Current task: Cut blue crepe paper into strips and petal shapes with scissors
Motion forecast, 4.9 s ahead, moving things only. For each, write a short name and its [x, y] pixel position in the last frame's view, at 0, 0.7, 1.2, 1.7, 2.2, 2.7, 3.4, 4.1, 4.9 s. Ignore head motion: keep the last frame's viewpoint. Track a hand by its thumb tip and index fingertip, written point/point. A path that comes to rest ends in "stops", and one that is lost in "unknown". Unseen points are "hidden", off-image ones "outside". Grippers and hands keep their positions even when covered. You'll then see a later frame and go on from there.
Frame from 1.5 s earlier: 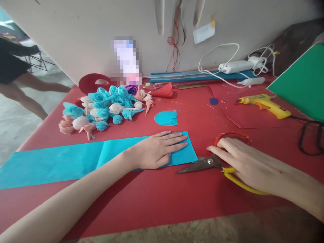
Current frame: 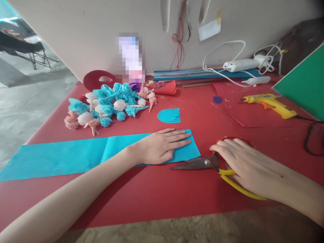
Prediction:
scissors with red and yellow handles: [211, 163] [200, 162] [200, 162] [216, 160] [216, 162] [217, 159] [216, 160] [206, 160] [211, 165]
long blue crepe paper strip: [105, 153] [104, 152] [104, 152] [110, 150] [113, 149] [112, 149] [115, 148] stops
left hand: [176, 152]/[192, 143] [176, 152]/[192, 143] [177, 152]/[191, 143] [153, 155]/[171, 145] [157, 164]/[170, 148] [156, 164]/[171, 150] [170, 163]/[188, 157] stops
right hand: [227, 163]/[211, 151] [220, 157]/[202, 156] [220, 158]/[208, 162] [237, 156]/[216, 153] [236, 157]/[214, 148] [237, 156]/[215, 146] [233, 159]/[215, 148] [231, 156]/[205, 150] [235, 160]/[209, 154]

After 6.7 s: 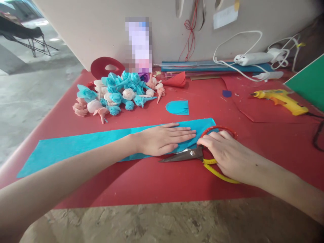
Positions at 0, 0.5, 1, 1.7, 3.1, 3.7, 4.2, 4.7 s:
scissors with red and yellow handles: [196, 153] [199, 156] [210, 156] [215, 148] [205, 149] [214, 151] [212, 151] [211, 150]
long blue crepe paper strip: [127, 134] [127, 134] [134, 141] [139, 138] [137, 140] stops
left hand: [179, 147]/[195, 138] [178, 147]/[193, 137] [159, 149]/[174, 139] [169, 148]/[181, 135] [170, 147]/[182, 136] [169, 145]/[181, 136] [165, 144]/[181, 135] [167, 143]/[181, 135]
right hand: [217, 149]/[198, 143] [219, 152]/[200, 148] [234, 153]/[210, 148] [238, 146]/[217, 142] [229, 146]/[207, 143] [236, 149]/[214, 144] unknown

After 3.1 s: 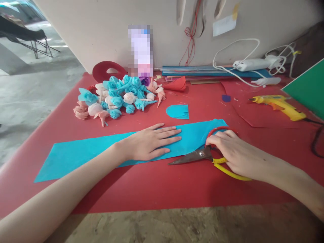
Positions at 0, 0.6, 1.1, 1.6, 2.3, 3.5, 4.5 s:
scissors with red and yellow handles: [205, 154] [214, 156] [212, 156] [211, 155] [192, 155] [224, 159] [213, 166]
long blue crepe paper strip: [138, 144] [138, 145] [138, 144] [138, 145] [138, 145] [162, 147] [163, 148]
left hand: [170, 152]/[182, 140] [169, 150]/[182, 140] [166, 149]/[181, 140] [167, 148]/[181, 140] [169, 147]/[181, 137] [165, 161]/[182, 150] [166, 160]/[181, 148]
right hand: [229, 151]/[207, 148] [236, 155]/[214, 149] unknown

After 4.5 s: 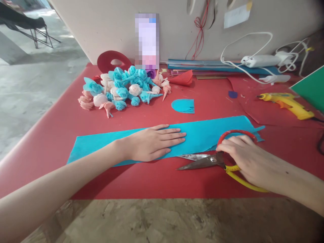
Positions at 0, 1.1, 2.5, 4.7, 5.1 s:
scissors with red and yellow handles: [217, 160] [202, 159] [232, 158] [226, 157] [215, 157]
long blue crepe paper strip: [168, 140] [170, 141] [175, 140] stops
left hand: [171, 151]/[186, 141] [171, 153]/[186, 144] [163, 151]/[178, 141] [158, 151]/[175, 143] [164, 153]/[180, 147]
right hand: [236, 155]/[214, 152] [221, 155]/[203, 152] [247, 155]/[220, 148] [248, 157]/[223, 149] [244, 158]/[213, 149]

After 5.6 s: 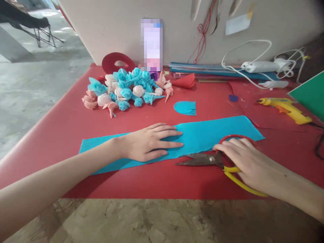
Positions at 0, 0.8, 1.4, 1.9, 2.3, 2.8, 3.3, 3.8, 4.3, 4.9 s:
scissors with red and yellow handles: [215, 159] [195, 158] [195, 162] [199, 166] [197, 167] [201, 159] [207, 145] [200, 144] [192, 145] [197, 148]
long blue crepe paper strip: [177, 140] [177, 140] [181, 142] [180, 143] [175, 145] [174, 136] [180, 131] [178, 129] [180, 129] [181, 130]
left hand: [167, 154]/[183, 148] [167, 153]/[182, 149] [167, 152]/[182, 143] [169, 148]/[183, 141] [205, 127]/[201, 129] [222, 118]/[215, 115] [178, 128]/[192, 128] [168, 146]/[180, 136] stops
right hand: [240, 160]/[213, 151] [214, 154]/[193, 147] [217, 158]/[194, 150] [218, 163]/[197, 154] [215, 166]/[192, 152] [214, 156]/[195, 147] [228, 143]/[201, 134] [221, 141]/[199, 138] [213, 141]/[192, 140] [218, 145]/[198, 142]

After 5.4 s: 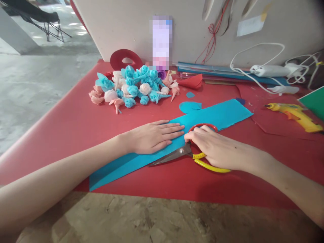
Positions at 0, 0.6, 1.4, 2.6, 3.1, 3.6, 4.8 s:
scissors with red and yellow handles: [185, 151] [193, 158] [210, 157] [200, 163] [191, 160] [183, 162] [171, 167]
long blue crepe paper strip: [185, 128] [185, 131] [188, 135] [187, 135] [187, 133] [186, 131] [184, 130]
left hand: [172, 142]/[186, 132] [162, 141]/[182, 133] [162, 160]/[179, 146] [164, 161]/[179, 145] unknown
right hand: [206, 146]/[188, 146] [213, 152]/[184, 147] [236, 155]/[202, 145] [224, 155]/[193, 148] [215, 154]/[188, 148] [203, 155]/[179, 150] [191, 161]/[169, 155]

